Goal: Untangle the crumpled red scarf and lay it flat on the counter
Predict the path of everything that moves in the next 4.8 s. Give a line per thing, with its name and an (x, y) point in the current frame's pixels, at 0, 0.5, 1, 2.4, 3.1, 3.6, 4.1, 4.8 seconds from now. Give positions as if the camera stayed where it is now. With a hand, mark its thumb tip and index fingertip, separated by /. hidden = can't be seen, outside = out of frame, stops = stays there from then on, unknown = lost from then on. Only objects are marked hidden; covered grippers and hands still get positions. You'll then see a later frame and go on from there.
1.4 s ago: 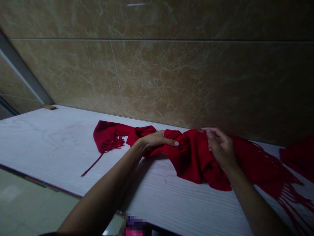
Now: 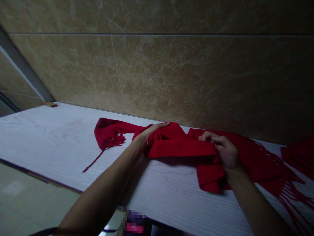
red fringed scarf: (182, 146) (174, 161) (195, 155) (173, 148) (176, 159) (190, 158) (194, 151) (180, 152)
right hand: (209, 135)/(204, 144) (182, 149)/(178, 138) (219, 123)/(214, 127) (181, 168)/(176, 170) (184, 144)/(184, 128) (202, 128)/(198, 129) (228, 125)/(228, 123) (180, 143)/(182, 134)

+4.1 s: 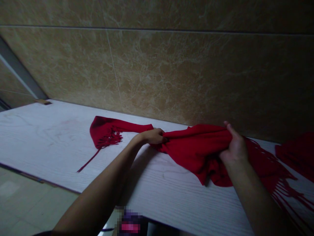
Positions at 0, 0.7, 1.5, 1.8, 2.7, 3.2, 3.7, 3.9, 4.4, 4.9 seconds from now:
red fringed scarf: (191, 149) (178, 150) (172, 148) (170, 145) (191, 162) (192, 157) (193, 158) (195, 158) (201, 152) (193, 147)
left hand: (165, 143)/(162, 144) (178, 131)/(183, 136) (162, 120)/(168, 122) (171, 121)/(175, 125) (181, 140)/(180, 146) (180, 143)/(177, 146) (188, 130)/(189, 126) (186, 150)/(183, 147) (168, 120)/(169, 122) (175, 140)/(170, 144)
right hand: (226, 123)/(226, 122) (178, 142)/(180, 133) (180, 157)/(189, 167) (198, 133)/(196, 140) (202, 132)/(202, 135) (199, 127)/(201, 127) (197, 135)/(192, 129) (206, 128)/(197, 130) (232, 139)/(208, 127) (210, 134)/(210, 125)

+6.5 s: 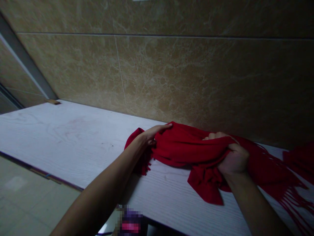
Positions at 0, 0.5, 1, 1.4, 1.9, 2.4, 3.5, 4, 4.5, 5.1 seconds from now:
red fringed scarf: (189, 149) (191, 153) (186, 148) (186, 147) (188, 152) (188, 151) (191, 152) (189, 149) (190, 140) (192, 151)
left hand: (174, 125)/(174, 131) (178, 151)/(178, 150) (171, 131)/(170, 133) (176, 138)/(176, 140) (167, 137)/(165, 138) (177, 132)/(172, 142) (167, 152)/(167, 150) (173, 136)/(172, 140) (164, 114)/(175, 119) (179, 145)/(177, 148)
right hand: (218, 139)/(222, 149) (222, 137)/(221, 144) (212, 145)/(205, 152) (206, 146)/(199, 151) (235, 135)/(224, 145) (214, 136)/(205, 143) (224, 134)/(223, 138) (230, 137)/(223, 134) (233, 138)/(233, 136) (233, 138)/(233, 136)

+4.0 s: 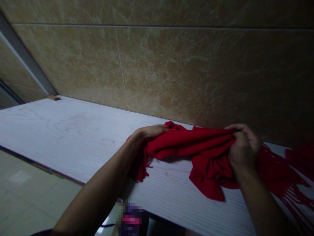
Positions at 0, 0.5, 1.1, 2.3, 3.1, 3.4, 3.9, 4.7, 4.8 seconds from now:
red fringed scarf: (191, 146) (192, 137) (194, 148) (181, 146) (181, 146) (180, 145) (181, 143) (186, 150) (186, 151)
left hand: (175, 133)/(173, 136) (165, 110)/(177, 115) (181, 142)/(178, 145) (182, 136)/(186, 130) (183, 126)/(183, 130) (178, 122)/(180, 127) (172, 119)/(172, 123) (185, 144)/(181, 143) (183, 143)/(179, 141)
right hand: (234, 134)/(226, 131) (237, 135)/(237, 133) (236, 136)/(237, 133) (193, 146)/(187, 123) (196, 148)/(183, 137) (193, 147)/(189, 143) (192, 144)/(185, 138) (205, 138)/(204, 142) (205, 138)/(210, 147)

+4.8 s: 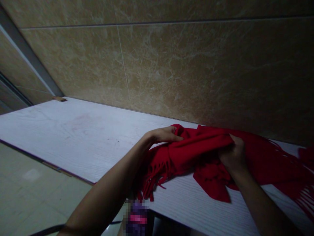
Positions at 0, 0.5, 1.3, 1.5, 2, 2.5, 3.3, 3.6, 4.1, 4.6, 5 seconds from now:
red fringed scarf: (192, 151) (195, 142) (198, 142) (196, 142) (193, 148) (196, 142) (192, 147) (189, 147) (190, 152) (193, 152) (192, 144)
left hand: (189, 142)/(184, 140) (176, 112)/(183, 118) (183, 123)/(183, 125) (180, 114)/(179, 121) (187, 130)/(184, 125) (181, 120)/(180, 123) (185, 131)/(184, 125) (184, 128)/(185, 123) (188, 138)/(192, 130) (189, 134)/(184, 138) (180, 117)/(182, 123)
right hand: (213, 137)/(217, 146) (225, 133)/(222, 134) (224, 133)/(218, 128) (218, 135)/(214, 120) (201, 141)/(192, 136) (224, 132)/(215, 125) (200, 140)/(198, 127) (198, 146)/(193, 132) (194, 141)/(190, 141) (202, 135)/(198, 134) (204, 134)/(199, 130)

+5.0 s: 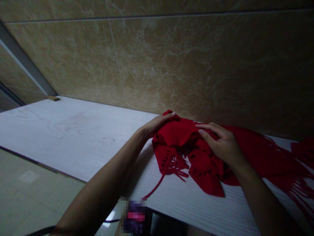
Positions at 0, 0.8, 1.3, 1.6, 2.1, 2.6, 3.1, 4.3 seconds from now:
red fringed scarf: (187, 141) (186, 143) (185, 143) (186, 142) (195, 140) (195, 143) (197, 143) (193, 142)
left hand: (176, 114)/(178, 121) (172, 119)/(173, 122) (177, 118)/(177, 121) (176, 117)/(175, 119) (170, 115)/(168, 116) (182, 132)/(176, 127) (175, 134)/(176, 127) (181, 136)/(184, 128)
right hand: (199, 131)/(194, 127) (200, 135)/(193, 134) (189, 145)/(187, 140) (192, 141)/(188, 142) (223, 125)/(223, 128) (228, 124)/(231, 124) (227, 126)/(228, 129) (219, 121)/(210, 120)

